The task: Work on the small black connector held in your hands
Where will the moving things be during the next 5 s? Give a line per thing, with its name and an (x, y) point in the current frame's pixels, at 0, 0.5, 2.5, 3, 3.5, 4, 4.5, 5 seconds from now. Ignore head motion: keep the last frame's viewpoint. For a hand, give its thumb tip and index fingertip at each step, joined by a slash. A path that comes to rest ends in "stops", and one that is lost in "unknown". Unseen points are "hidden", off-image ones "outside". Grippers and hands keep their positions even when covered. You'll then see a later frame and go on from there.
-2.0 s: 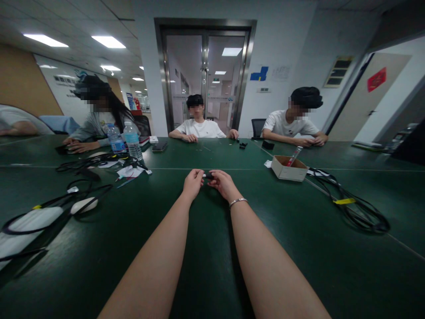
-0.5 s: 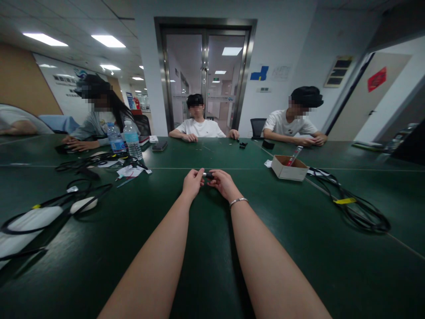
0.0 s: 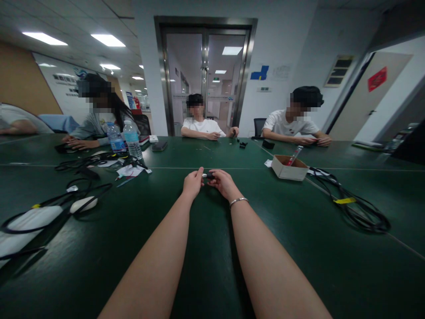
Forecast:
right hand: (213, 175)/(210, 172) (211, 175)/(209, 172) (317, 240)/(308, 232) (201, 189)/(202, 181) (202, 185)/(208, 183) (204, 184)/(209, 180) (210, 180)/(210, 174) (210, 178)/(210, 172)

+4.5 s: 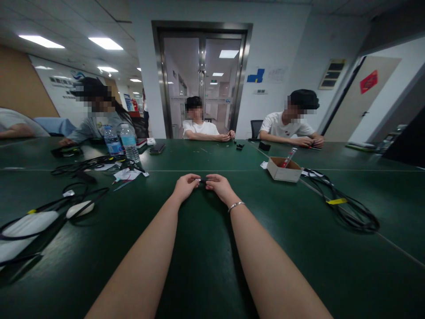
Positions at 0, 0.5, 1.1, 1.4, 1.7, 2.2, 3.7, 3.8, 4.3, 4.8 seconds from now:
right hand: (206, 182)/(206, 177) (206, 180)/(206, 175) (206, 181)/(205, 175) (206, 181)/(205, 175) (206, 181)/(205, 175) (205, 181)/(205, 175) (206, 174)/(207, 177) stops

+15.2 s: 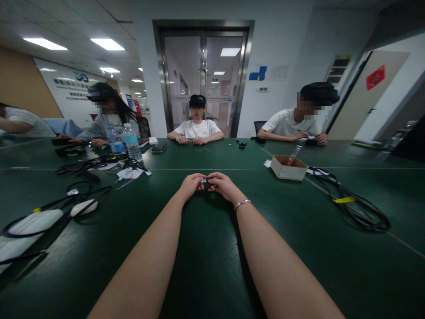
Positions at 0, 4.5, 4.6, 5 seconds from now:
left hand: (203, 178)/(208, 179) (213, 184)/(211, 183) (213, 185)/(212, 184) (207, 175)/(207, 177)

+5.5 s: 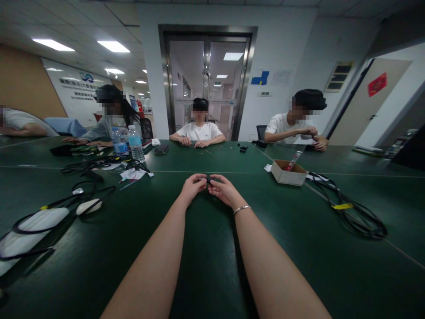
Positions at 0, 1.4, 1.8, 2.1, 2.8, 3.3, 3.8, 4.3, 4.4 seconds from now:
left hand: (208, 180)/(206, 177) (202, 176)/(201, 184) (201, 175)/(200, 186) (199, 175)/(199, 189) (205, 177)/(203, 185) (203, 177)/(204, 179) (202, 180)/(205, 180) (201, 180)/(202, 176) (202, 180)/(202, 176)

